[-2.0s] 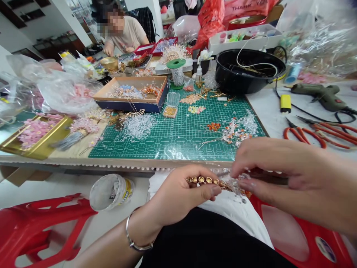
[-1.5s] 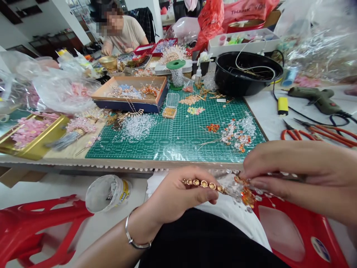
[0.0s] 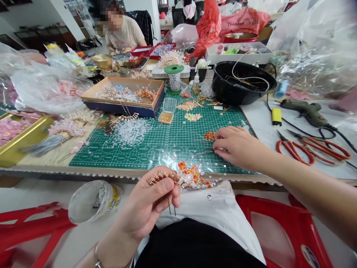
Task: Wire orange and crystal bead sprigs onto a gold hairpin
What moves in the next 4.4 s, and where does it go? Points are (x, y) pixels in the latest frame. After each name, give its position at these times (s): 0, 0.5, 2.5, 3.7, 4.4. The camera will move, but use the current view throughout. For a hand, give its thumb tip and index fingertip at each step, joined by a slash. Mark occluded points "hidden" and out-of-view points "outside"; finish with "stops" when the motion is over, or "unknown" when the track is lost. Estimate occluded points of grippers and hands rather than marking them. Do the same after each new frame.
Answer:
gold hairpin with bead decoration: (174, 179) (178, 188) (196, 184) (192, 179) (196, 175)
orange and crystal bead sprig: hidden (228, 145) (231, 259) outside (236, 252)
left hand: (175, 179)/(172, 184) (179, 191)/(176, 193) (213, 207)/(198, 183) (205, 196)/(194, 177) (212, 190)/(199, 175)
right hand: (215, 148)/(217, 151) (215, 147)/(212, 140) (210, 215)/(214, 234) (207, 227)/(213, 245) (211, 205)/(220, 228)

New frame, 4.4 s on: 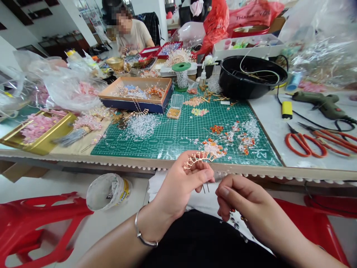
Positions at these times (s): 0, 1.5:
gold hairpin with bead decoration: (202, 158) (180, 153)
orange and crystal bead sprig: (238, 223) (276, 233)
left hand: (216, 170)/(205, 159) (191, 163)/(183, 154)
right hand: (215, 184)/(223, 206) (249, 179)/(237, 196)

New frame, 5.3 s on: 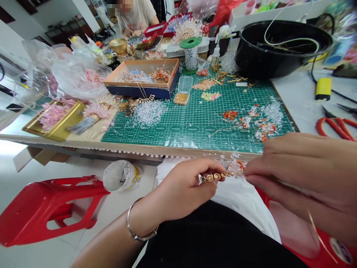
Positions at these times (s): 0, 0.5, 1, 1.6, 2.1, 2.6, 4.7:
gold hairpin with bead decoration: (219, 176) (217, 172) (214, 166) (218, 167) (218, 169) (205, 157) (193, 150)
orange and crystal bead sprig: hidden hidden hidden (253, 166) (253, 174) hidden (273, 199)
left hand: (212, 184)/(228, 178) (229, 180)/(225, 172) (224, 171)/(229, 172) (230, 186)/(227, 168) (247, 187)/(229, 174) (216, 158)/(210, 162) (204, 151)/(200, 151)

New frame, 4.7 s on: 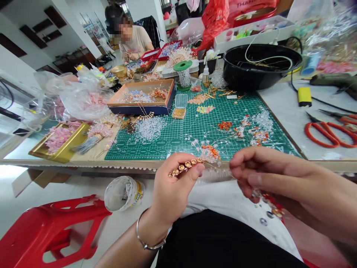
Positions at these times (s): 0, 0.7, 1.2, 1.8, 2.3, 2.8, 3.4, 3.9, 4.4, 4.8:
gold hairpin with bead decoration: (192, 164) (194, 168) (200, 176) (199, 177) (201, 177) (201, 178) (201, 179) (203, 184) stops
orange and crystal bead sprig: (268, 206) (242, 197) (243, 209) (243, 227) hidden hidden hidden (247, 217) (263, 203) hidden
left hand: (203, 164)/(199, 164) (202, 169)/(202, 168) (212, 177)/(208, 176) (214, 179)/(207, 175) (215, 180)/(210, 175) (215, 181)/(209, 175) (213, 183)/(208, 177) (212, 184)/(208, 182) (207, 182)/(208, 181) (204, 183)/(207, 183)
right hand: (233, 171)/(228, 171) (239, 175)/(234, 192) unknown

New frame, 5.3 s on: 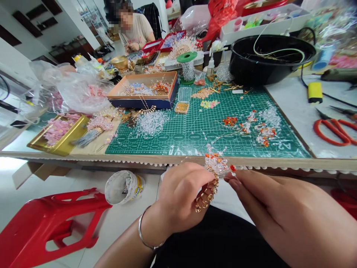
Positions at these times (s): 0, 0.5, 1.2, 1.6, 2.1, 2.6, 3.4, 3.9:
gold hairpin with bead decoration: (211, 185) (209, 186) (213, 195) (223, 206) (226, 208) (225, 211) (221, 206) (222, 198)
orange and crystal bead sprig: hidden hidden hidden (241, 216) (241, 221) (240, 221) (237, 225) hidden
left hand: (214, 185)/(215, 180) (219, 189)/(218, 178) (210, 200)/(221, 187) (219, 210)/(227, 199) (230, 209)/(230, 203) (233, 215)/(230, 201) (232, 197)/(229, 186) (237, 228)/(243, 249)

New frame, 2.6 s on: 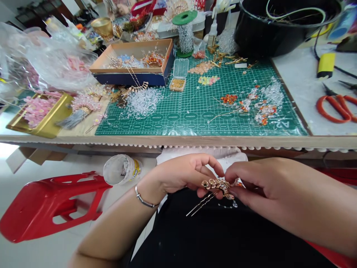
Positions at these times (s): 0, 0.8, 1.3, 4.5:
gold hairpin with bead decoration: (216, 185) (213, 182) (214, 175) (190, 139)
orange and crystal bead sprig: (230, 194) (228, 197) hidden (207, 125)
left hand: (224, 189)/(223, 177) (225, 172)/(223, 161) (227, 200)/(232, 218) (199, 140)/(197, 135)
right hand: (237, 184)/(239, 194) (225, 181)/(233, 192) (228, 179)/(236, 189) (227, 139)/(213, 138)

